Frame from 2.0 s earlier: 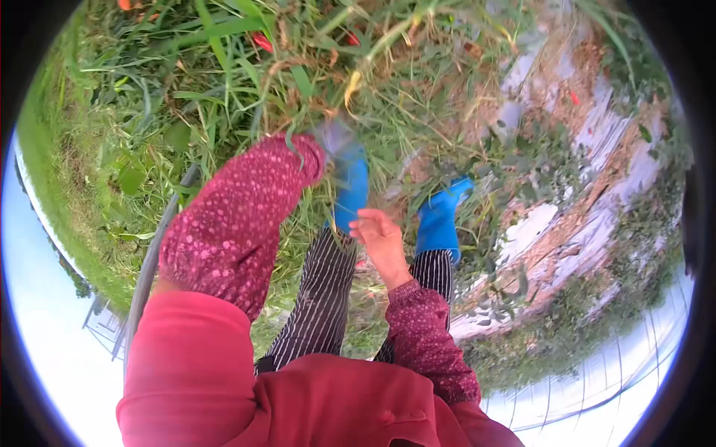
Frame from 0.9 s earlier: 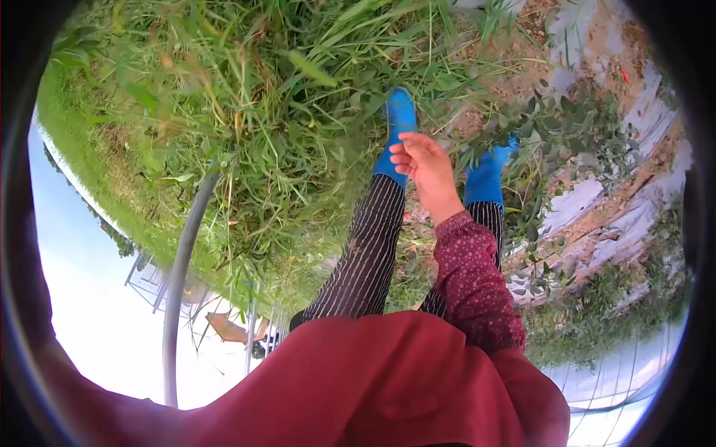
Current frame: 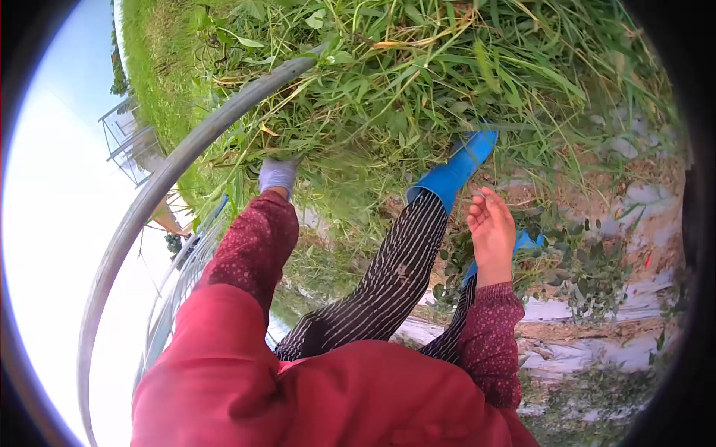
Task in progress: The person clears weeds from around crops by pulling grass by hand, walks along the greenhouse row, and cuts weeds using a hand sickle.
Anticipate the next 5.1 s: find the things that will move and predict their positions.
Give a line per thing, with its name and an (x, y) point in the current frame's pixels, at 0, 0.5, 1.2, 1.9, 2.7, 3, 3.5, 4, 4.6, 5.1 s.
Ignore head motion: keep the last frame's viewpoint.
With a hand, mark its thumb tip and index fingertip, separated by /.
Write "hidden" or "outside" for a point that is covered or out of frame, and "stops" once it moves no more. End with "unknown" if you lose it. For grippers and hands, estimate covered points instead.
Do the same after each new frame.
large bundle of leafy grass weeds: (308, 151) (357, 126) (400, 129) (540, 200) (519, 182) (500, 149) (489, 152) (499, 147) (604, 192) hidden
left hand: (300, 161)/(287, 158) (306, 89)/(300, 86) (371, 152)/(369, 148) (625, 365)/(634, 351) (325, 130)/(326, 111) (349, 59)/(338, 48) (393, 100)/(392, 87) (392, 92)/(389, 84) (555, 225)/(572, 208) unknown
right hand: (490, 200)/(484, 190) (482, 194)/(477, 188) (484, 201)/(480, 191) (608, 382)/(617, 351) (633, 264)/(633, 252) (616, 255)/(613, 248) (603, 235)/(597, 230) (586, 237)/(583, 232) (596, 325)/(594, 299) unknown

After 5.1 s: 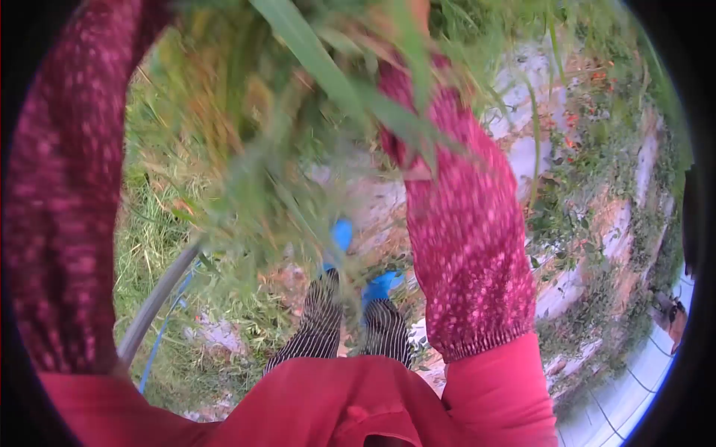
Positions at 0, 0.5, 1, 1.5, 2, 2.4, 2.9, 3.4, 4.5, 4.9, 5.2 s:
weed clump with a curved yellow stem: hidden (255, 280) (255, 280) (255, 280) (255, 280) (259, 265) (240, 233) (196, 224) hidden hidden hidden
tangled clump of green grass: hidden hidden hidden hidden hidden hidden (278, 200) (278, 200) (267, 211) (262, 198) (242, 202)
left hand: (284, 53)/(295, 47) (300, 97)/(299, 96) (314, 261)/(311, 262) (263, 311)/(255, 311) (263, 289)/(249, 295) (246, 272)/(253, 273) (235, 256)/(240, 254) (187, 181)/(183, 172) (250, 227)/(256, 234) (246, 187)/(239, 183) (239, 182)/(233, 168)
right hand: outside (401, 233)/(402, 230) (356, 284)/(355, 292) (355, 284)/(352, 287) (357, 270)/(354, 273) (356, 262)/(353, 265) (350, 266)/(347, 267) (348, 259)/(346, 260) (346, 268)/(342, 269) (341, 268)/(337, 269) (338, 265)/(334, 266)

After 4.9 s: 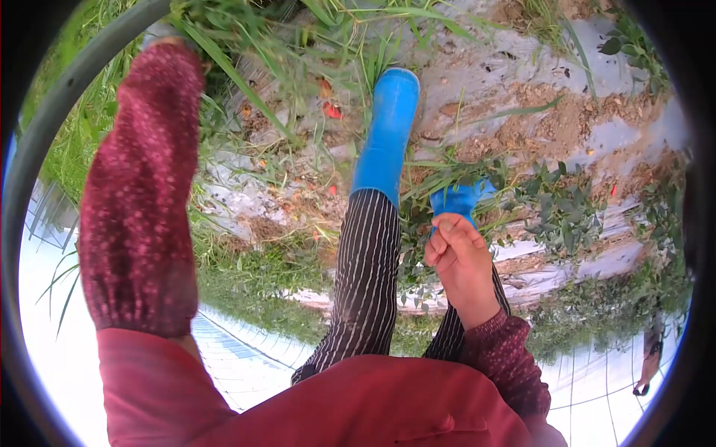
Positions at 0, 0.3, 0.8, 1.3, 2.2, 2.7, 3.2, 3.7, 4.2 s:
tangled clump of green grass: (229, 28) (171, 56) hidden hidden hidden hidden hidden hidden hidden
handful of thin grass blades: (453, 175) (453, 175) (453, 175) (453, 175) (453, 175) (441, 177) (470, 176) (438, 268) (444, 288)
left hand: (193, 16)/(188, 14) (176, 13)/outside (181, 33)/(173, 6) (251, 208)/(244, 192) (334, 294)/(335, 290) (338, 278)/(340, 273) (330, 272)/(332, 269) (367, 226)/(368, 215) (484, 209)/(486, 208)
right hand: (448, 226)/(437, 224) (441, 217)/(429, 215) (455, 229)/(445, 228) (471, 250)/(464, 250) (486, 252)/(482, 254) (452, 188)/(449, 173) (479, 181)/(482, 177) (418, 303)/(415, 298) (421, 322)/(420, 317)

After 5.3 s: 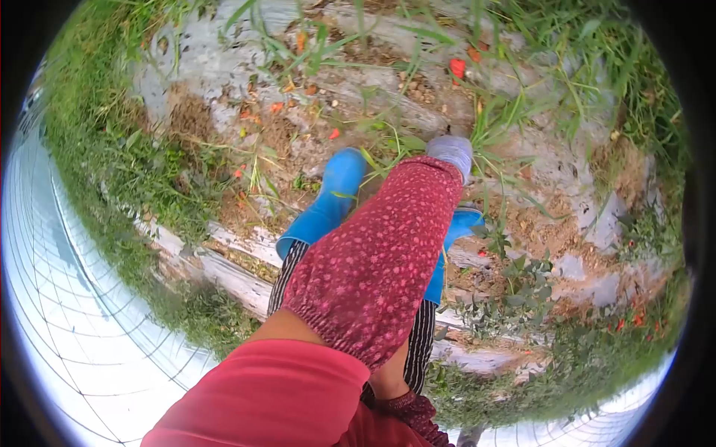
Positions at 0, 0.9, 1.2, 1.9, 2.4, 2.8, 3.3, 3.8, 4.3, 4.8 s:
handful of thin grass blades: (487, 129) (226, 134) (233, 135) (115, 205) (96, 312) (91, 338) (69, 266) (84, 265) (68, 216) (87, 172)
left hand: (458, 156)/(457, 153) (199, 164)/(199, 140) (209, 171)/(211, 163) (116, 248)/(122, 241) (90, 320)/(93, 313) (85, 336)/(85, 332) (62, 272)/(64, 269) (72, 265)/(78, 264) (59, 216)/(60, 212) (77, 167)/(83, 164)
right hand: (375, 321)/(378, 301) (342, 284)/(337, 281) (327, 272)/(324, 268) (325, 318)/(328, 312) (187, 323)/(197, 314) (42, 241)/(47, 236) (30, 142)/(34, 138) (47, 102)/(49, 100) (39, 123)/(41, 122) (51, 101)/(54, 97)

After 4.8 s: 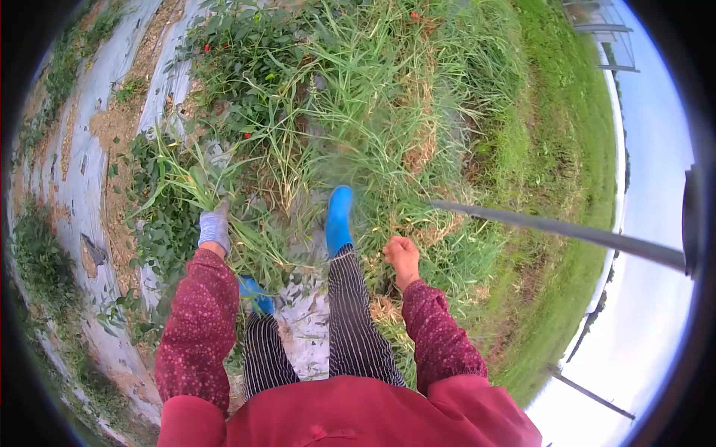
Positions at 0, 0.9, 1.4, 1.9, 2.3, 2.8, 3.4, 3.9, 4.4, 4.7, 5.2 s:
handful of thin grass blades: (201, 184) (346, 104) hidden hidden hidden hidden hidden hidden hidden hidden hidden
clump of broad-bladed grass: (347, 123) (369, 93) (502, 184) hidden hidden hidden hidden hidden hidden hidden hidden
leafy pepper plant branch: (246, 73) (246, 73) (246, 73) (246, 73) (261, 108) (278, 71) (275, 55) (271, 75) (266, 85) (261, 87) (243, 105)
small bunch of long grass: hidden hidden hidden hidden hidden (360, 71) (360, 71) (391, 79) (446, 86) hidden hidden
bunch of green and dry grass: hidden hidden hidden hidden hidden hidden hidden (378, 26) (378, 26) (403, 14) (442, 48)
left hand: (223, 200)/(223, 203) (370, 124)/(366, 126) (354, 162)/(353, 158) (278, 154)/(262, 147) (280, 166)/(277, 168) (293, 135)/(290, 134) (294, 85)/(297, 83) (316, 90)/(318, 87) (311, 87)/(314, 84) (321, 76)/(323, 74) (323, 82)/(326, 80)
right hand: (390, 241)/(391, 237) (362, 111)/(371, 108) (523, 178)/(525, 179) (469, 144)/(473, 142) (401, 139)/(399, 135) (412, 157)/(414, 156) (372, 116)/(371, 110) (395, 89)/(394, 90) (440, 92)/(441, 94) (406, 22)/(419, 11) (479, 86)/(482, 87)

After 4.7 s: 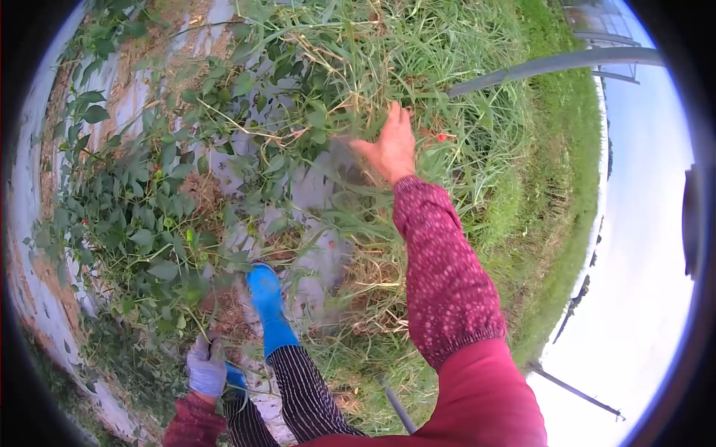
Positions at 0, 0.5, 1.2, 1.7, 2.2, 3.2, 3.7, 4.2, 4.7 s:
leafy pepper plant branch: (166, 263) (158, 273) (161, 259) (148, 223) (148, 223) (148, 223) hidden hidden hidden
bunch of green and dry grass: (364, 95) (428, 156) (467, 238) (467, 238) (467, 238) (467, 238) hidden hidden hidden
left hand: (219, 345)/(220, 340) (226, 340)/(228, 335) (242, 338)/(244, 331) (367, 369)/(358, 359) (226, 400)/(217, 386) (113, 338)/(119, 317) unknown
right hand: (362, 139)/(392, 108) (474, 217)/(478, 215) (489, 226)/(491, 219) (367, 349)/(350, 348) (501, 308)/(510, 305) unknown

